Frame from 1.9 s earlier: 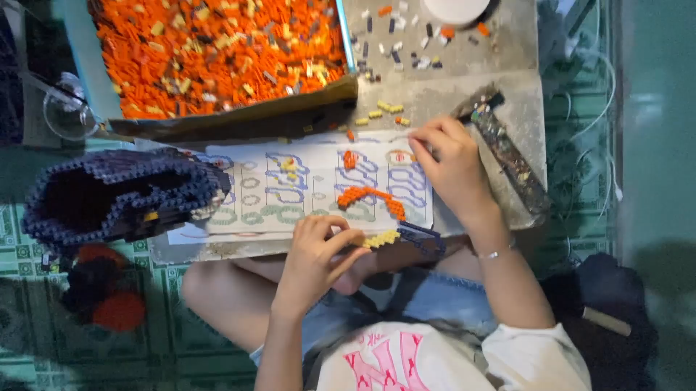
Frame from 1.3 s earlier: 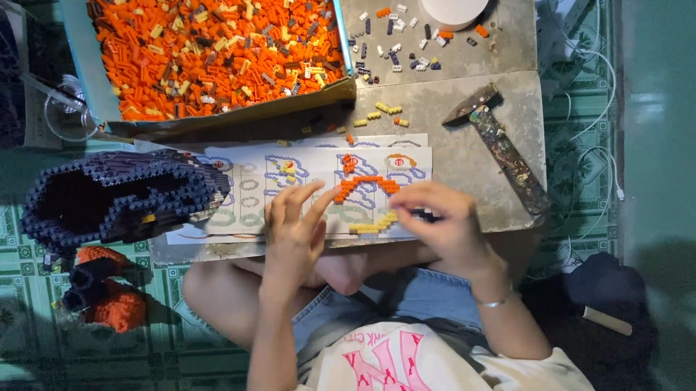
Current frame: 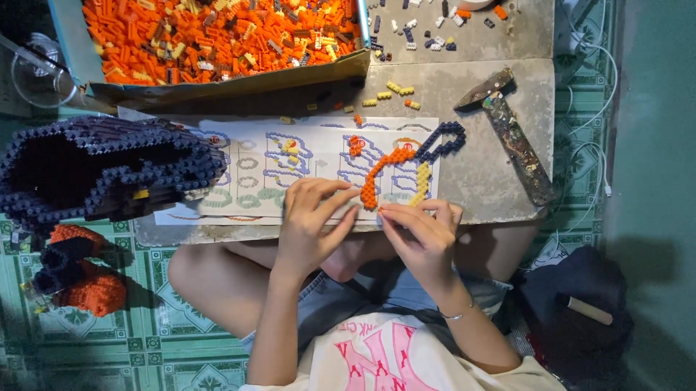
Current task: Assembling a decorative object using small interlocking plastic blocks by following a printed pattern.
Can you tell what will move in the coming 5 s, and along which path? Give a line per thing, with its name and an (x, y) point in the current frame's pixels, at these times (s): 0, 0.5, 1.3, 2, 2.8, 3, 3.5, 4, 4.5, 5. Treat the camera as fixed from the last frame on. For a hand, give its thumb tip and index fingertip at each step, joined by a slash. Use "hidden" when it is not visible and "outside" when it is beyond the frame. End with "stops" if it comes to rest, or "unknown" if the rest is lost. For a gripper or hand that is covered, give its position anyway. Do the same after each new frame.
orange, yellow and navy block loop assembly: (407, 167) (407, 161) (405, 160) (408, 166) (395, 152) (420, 167) (437, 191) (429, 190) (434, 192) (441, 200)
left hand: (356, 208)/(359, 193) (359, 217)/(373, 199) (368, 226)/(374, 202) (388, 214)/(390, 220) (398, 216)/(391, 198) (397, 226)/(397, 212) (397, 230)/(398, 219) stops
right hand: (380, 216)/(380, 214) (371, 209)/(382, 203) (370, 210)/(385, 207) (383, 220)/(394, 214) (408, 222)/(415, 213) (399, 225)/(405, 215) (405, 230)/(404, 223) (404, 235)/(402, 230) (406, 232)/(406, 225) (410, 236)/(413, 223)

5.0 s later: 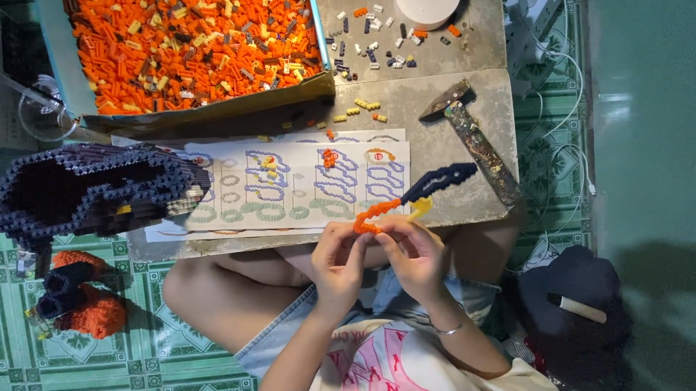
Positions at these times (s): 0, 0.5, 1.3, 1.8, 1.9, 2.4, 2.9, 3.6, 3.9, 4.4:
orange, yellow and navy block loop assembly: (406, 202) (385, 165) (378, 162) (376, 158) stops
left hand: (369, 235)/(367, 224) (365, 227)/(361, 215) (358, 210)/(339, 190) (350, 217)/(359, 205) (350, 217)/(359, 206) (350, 213)/(352, 203) stops
right hand: (380, 238)/(382, 225) (364, 225)/(363, 214) (377, 219)/(376, 210) (377, 213)/(371, 207) (376, 213)/(372, 210) (367, 217)/(362, 212) (367, 217)/(362, 214) (364, 216)/(359, 216) (366, 219)/(359, 215) (368, 222)/(366, 221)

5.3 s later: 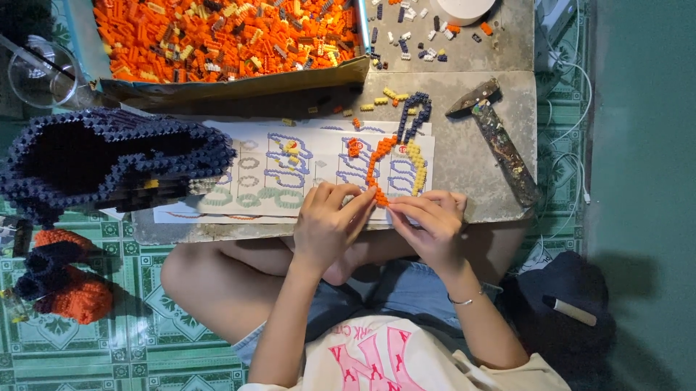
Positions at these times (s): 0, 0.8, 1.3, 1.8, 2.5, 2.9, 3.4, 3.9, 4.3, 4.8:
orange, yellow and navy block loop assembly: (399, 151) (398, 153) (396, 153) (397, 152) (395, 151) (394, 151) (396, 151) (397, 153) (392, 168) (402, 192)
left hand: (369, 204)/(373, 195) (371, 205)/(375, 193) (370, 203)/(374, 193) (371, 203)/(373, 193) (369, 204)/(375, 192) (370, 204)/(374, 193) (371, 205)/(375, 193) (369, 204)/(372, 192) (349, 197)/(357, 179) (342, 196)/(350, 175)
right hand: (389, 213)/(390, 207) (387, 208)/(386, 206) (393, 210)/(392, 209) (395, 210)/(401, 204) (390, 209)/(390, 203) (390, 209)/(389, 202) (390, 209)/(388, 206) (395, 226)/(385, 203) (424, 147)/(409, 136) (429, 201)/(433, 181)

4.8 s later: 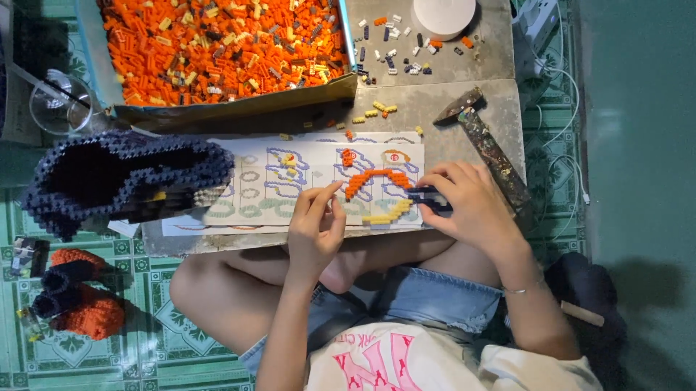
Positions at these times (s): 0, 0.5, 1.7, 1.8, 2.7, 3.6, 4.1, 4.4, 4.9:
orange, yellow and navy block loop assembly: (393, 197) (392, 188) (392, 188) (392, 188) (375, 200) (407, 203) stops
small yellow block: (420, 130) (420, 130) hidden hidden hidden (363, 193) (367, 189) stops
left hand: (336, 203)/(343, 182) (333, 199)/(336, 182) (326, 200)/(333, 188) (323, 201)/(329, 187) (347, 206)/(341, 205) (361, 195)/(356, 194) (365, 194)/(362, 192) stops
right hand: (421, 204)/(423, 186) (426, 183)/(429, 168) (377, 210)/(375, 200) (361, 214)/(359, 213) (366, 194)/(353, 178) (404, 193)/(401, 167) (377, 179)/(374, 175) stops

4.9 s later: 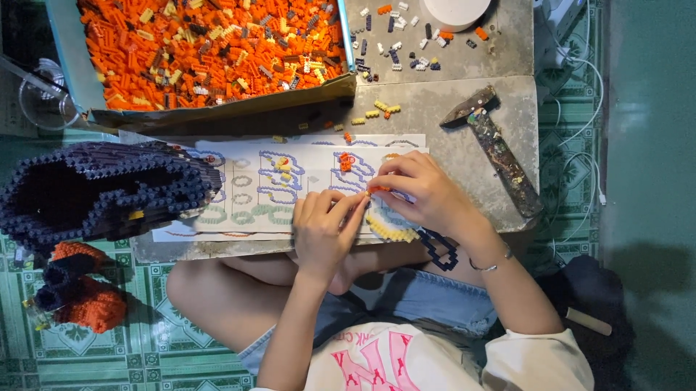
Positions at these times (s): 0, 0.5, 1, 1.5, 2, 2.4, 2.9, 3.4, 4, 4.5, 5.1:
right hand: (376, 193)/(371, 185) (376, 193)/(371, 183) (375, 194)/(370, 184) (377, 190)/(373, 183) (375, 193)/(372, 185) (374, 192)/(370, 186) (375, 193)/(374, 192) (376, 192)/(374, 191) (379, 195)/(368, 190) (400, 214)/(407, 170) (429, 247)/(438, 214)

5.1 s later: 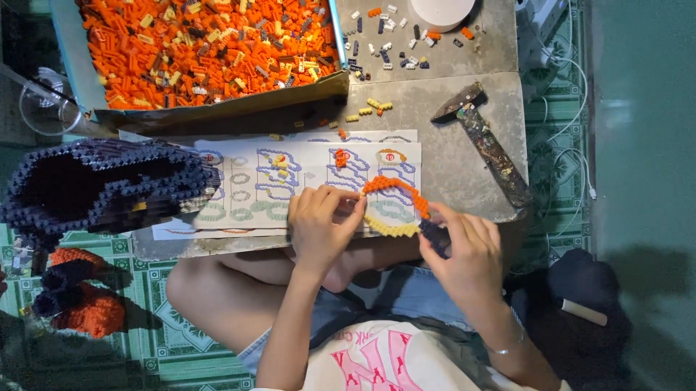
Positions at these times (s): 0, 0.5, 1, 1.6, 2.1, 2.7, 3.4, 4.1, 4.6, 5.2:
orange, yellow and navy block loop assembly: (400, 212) (402, 196) (404, 204) (398, 201) (410, 194) stops
small yellow block: (386, 106) (386, 106) (386, 106) hidden hidden (365, 207) stops
left hand: (364, 201)/(357, 200) (362, 200)/(355, 199) (362, 200)/(355, 198) (353, 211)/(365, 200) (366, 211)/(367, 191) (352, 211)/(357, 199) (356, 212)/(360, 203) (357, 212)/(360, 205) (359, 216)/(360, 208) (358, 219)/(363, 201)
right hand: (423, 237)/(430, 205) (429, 213)/(434, 177) (419, 134)/(403, 112) (401, 193)/(396, 170) (374, 210)/(375, 196) (369, 217)/(367, 207) (368, 220)/(367, 204) (365, 218)/(367, 205) (364, 216)/(364, 205) (375, 229)/(374, 202)

